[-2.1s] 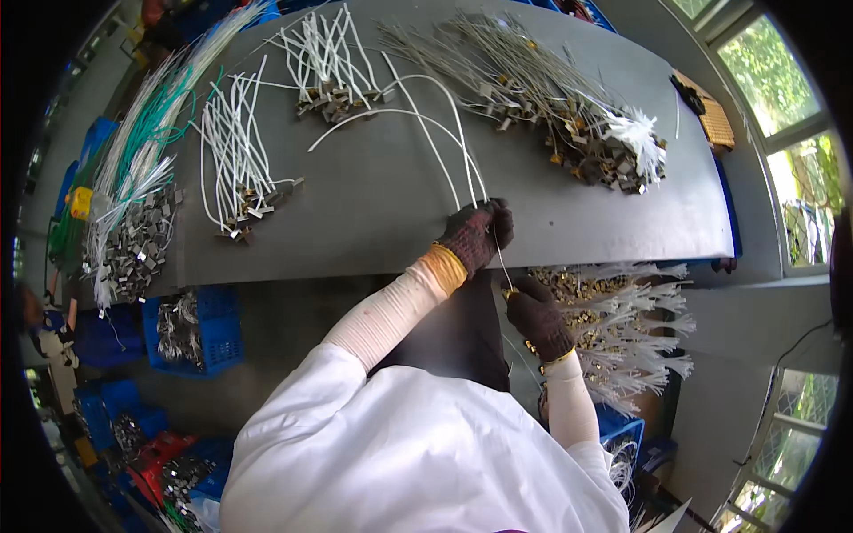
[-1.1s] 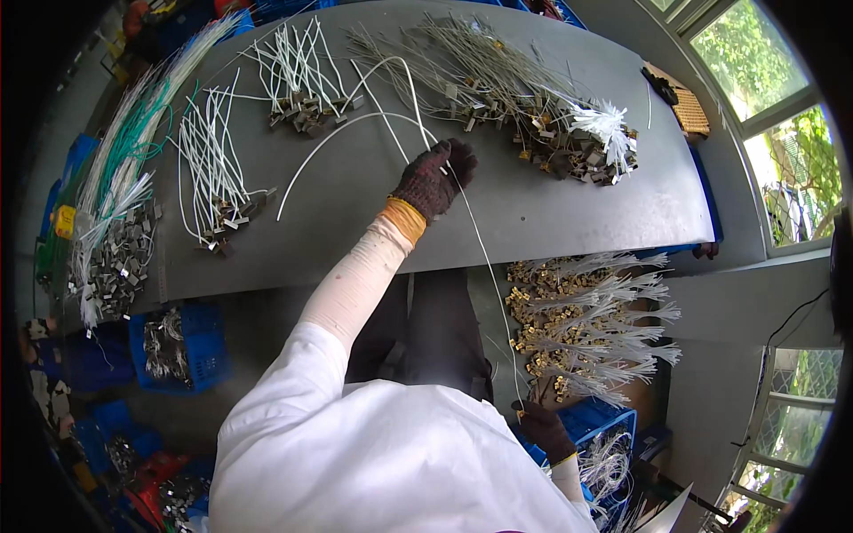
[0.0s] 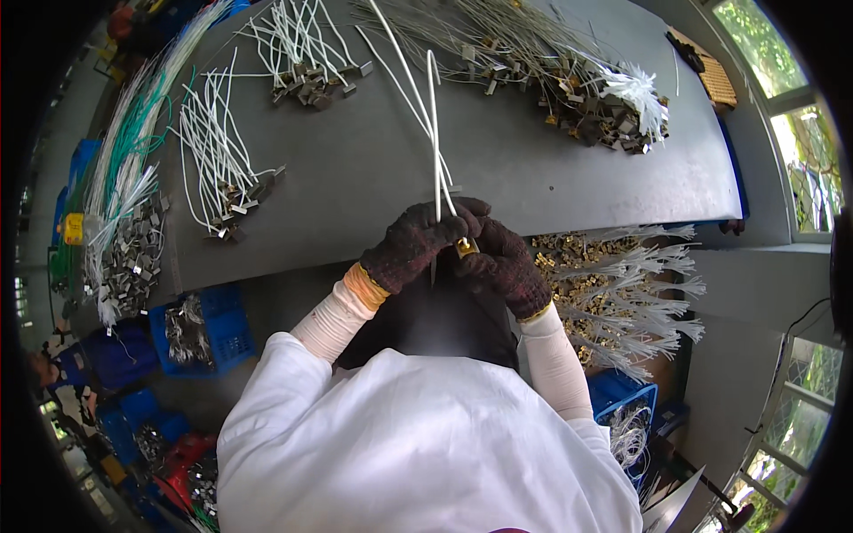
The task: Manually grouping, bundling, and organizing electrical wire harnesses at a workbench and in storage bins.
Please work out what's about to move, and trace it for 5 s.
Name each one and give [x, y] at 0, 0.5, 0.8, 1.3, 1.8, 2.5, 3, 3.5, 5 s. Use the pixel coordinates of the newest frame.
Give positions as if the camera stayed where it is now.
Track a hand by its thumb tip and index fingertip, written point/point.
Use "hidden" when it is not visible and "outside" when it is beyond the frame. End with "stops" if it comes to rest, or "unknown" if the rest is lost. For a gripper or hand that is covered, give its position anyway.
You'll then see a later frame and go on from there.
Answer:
white sleeved wire with terminal: [421, 113] [382, 112] [366, 109] [377, 116] stops
white wire sleeve: [432, 87] [384, 29] [356, 60] [395, 89] [421, 50] [420, 19] [414, 28] hidden [418, 115]
bare wire with metal terminal: hidden hidden hidden [485, 147] [505, 173] [525, 231] [533, 247] [521, 239] [486, 301]
loose bare wires with brass and gray terminals: hidden hidden hidden [466, 117] [454, 129] stops
left hand: [465, 227]/[475, 227] [389, 163]/[399, 167] [396, 156]/[409, 162] [461, 146]/[470, 148] [495, 138]/[499, 139] [480, 103]/[491, 110] [475, 107]/[492, 114] unknown
right hand: [465, 258]/[457, 225] [476, 170]/[479, 144] [482, 102]/[485, 84] [490, 177]/[497, 173] [504, 197]/[510, 202] [555, 366]/[552, 362] [548, 383]/[542, 380] [554, 377]/[551, 368] [514, 289]/[480, 293]

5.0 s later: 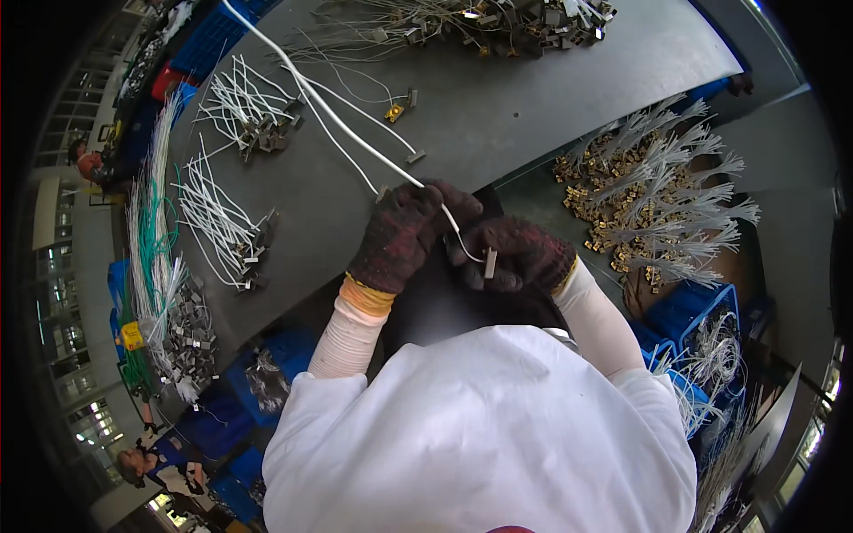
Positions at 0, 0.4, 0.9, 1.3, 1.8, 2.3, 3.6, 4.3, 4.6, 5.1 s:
white wire sleeve: [333, 117] [309, 137] [318, 146] [320, 160] [323, 114] [323, 114] [323, 114] [323, 114] [323, 114] hidden
bare wire with metal terminal: [469, 255] [453, 246] [464, 236] [446, 222] [425, 169] hidden hidden hidden hidden hidden
wooden chair: hidden hidden hidden hidden hidden hidden [546, 313] [539, 317] [515, 346] [483, 393]
left hand: [448, 201]/[450, 201] [433, 205]/[448, 205] [436, 207]/[446, 203] [424, 197]/[437, 194] [360, 185]/[355, 169] [447, 165]/[446, 140] [546, 139]/[571, 107] [558, 159]/[570, 124] [551, 163]/[563, 132] [509, 135]/[534, 114]
right hand: [492, 231]/[466, 248] [470, 253]/[456, 223] [473, 247]/[459, 231] [454, 228]/[432, 190] [498, 181]/[493, 169] [623, 346]/[624, 347] [547, 327]/[542, 333] [531, 325]/[534, 332] [501, 351]/[506, 356] [467, 366]/[463, 371]

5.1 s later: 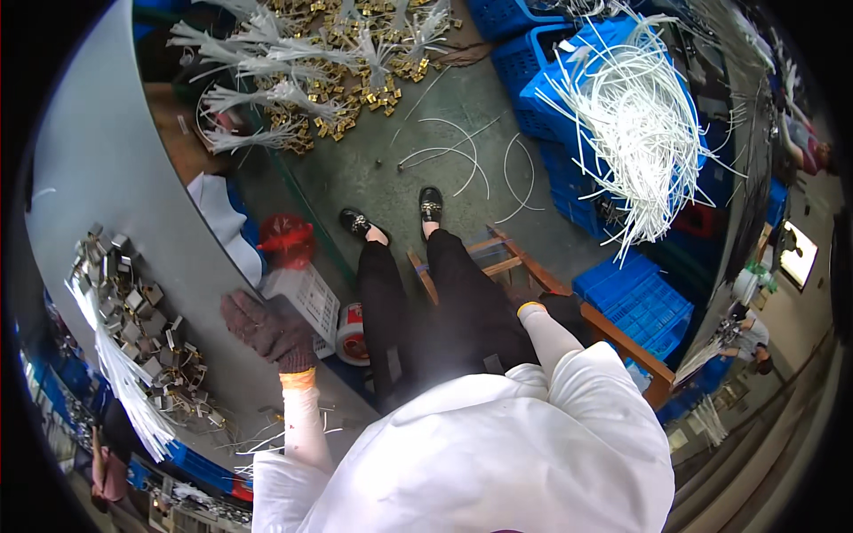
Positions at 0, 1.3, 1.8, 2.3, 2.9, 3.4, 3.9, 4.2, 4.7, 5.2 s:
pair of thin wires with brass terminals: [407, 120] [407, 120] [460, 120] [427, 127] [428, 91] [429, 100] [475, 106] [444, 85] outside [313, 47]
small bunch of curved white sleeves: [464, 151] [464, 151] [464, 151] [475, 147] [507, 147] [534, 156] [504, 135] [492, 97] [679, 157] hidden
wooden chair: [540, 286] [557, 306] stops
left hand: [273, 295]/[246, 283] [422, 117]/[408, 108] [445, 130]/[440, 131] [448, 110]/[451, 120] [444, 91]/[450, 111] [458, 101]/[457, 111] [509, 79]/[516, 89] [504, 60]/[508, 73] [614, 18]/[594, 11] outside
right hand: [509, 288]/[514, 286] [478, 168]/[479, 173] [469, 136]/[469, 142] [478, 159]/[486, 159] [508, 178]/[512, 178] [537, 187]/[545, 187] [522, 172]/[525, 169] [509, 134]/[511, 126] [719, 157]/[709, 152] [645, 178]/[653, 130]

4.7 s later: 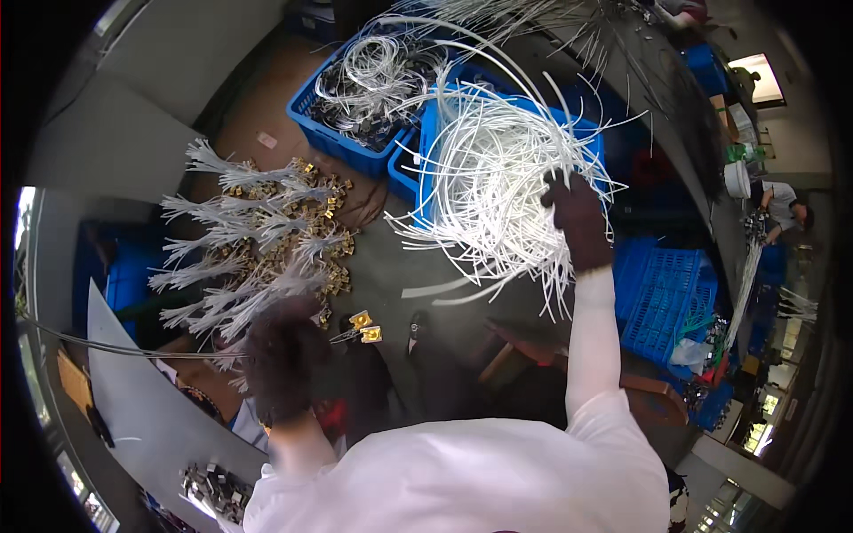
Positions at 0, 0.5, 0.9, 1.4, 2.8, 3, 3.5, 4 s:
pair of thin wires with brass terminals: [233, 354] [222, 453] [254, 509] outside hidden hidden hidden hidden
left hand: [293, 327]/[298, 302] [208, 424]/[235, 400] outside/[250, 520] outside [426, 353]/[423, 334] [429, 356]/[427, 334] [461, 321]/[455, 311] [560, 277]/[573, 250]
right hand: [551, 184]/[544, 184] [446, 322]/[431, 279] [374, 455]/[369, 452] outside [563, 227]/[564, 215] [576, 225]/[578, 212] [557, 253]/[560, 235] [569, 238]/[565, 220]

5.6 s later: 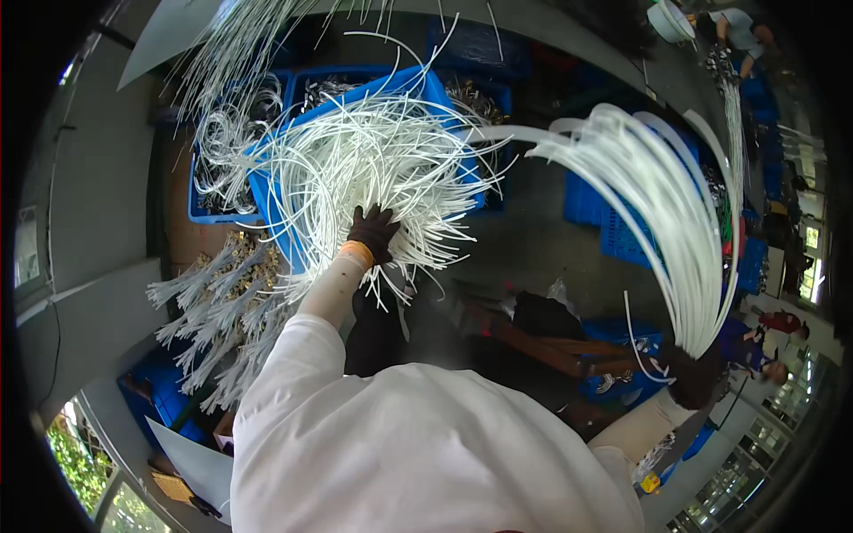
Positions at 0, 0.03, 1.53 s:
large bundle of white sleeves: [666, 207] [674, 193] [537, 515]
left hand: [388, 257]/[398, 225] [389, 256]/[400, 226] [505, 530]/[510, 524]
right hand: [670, 351]/[682, 320] [663, 345]/[677, 317] [476, 527]/[486, 527]

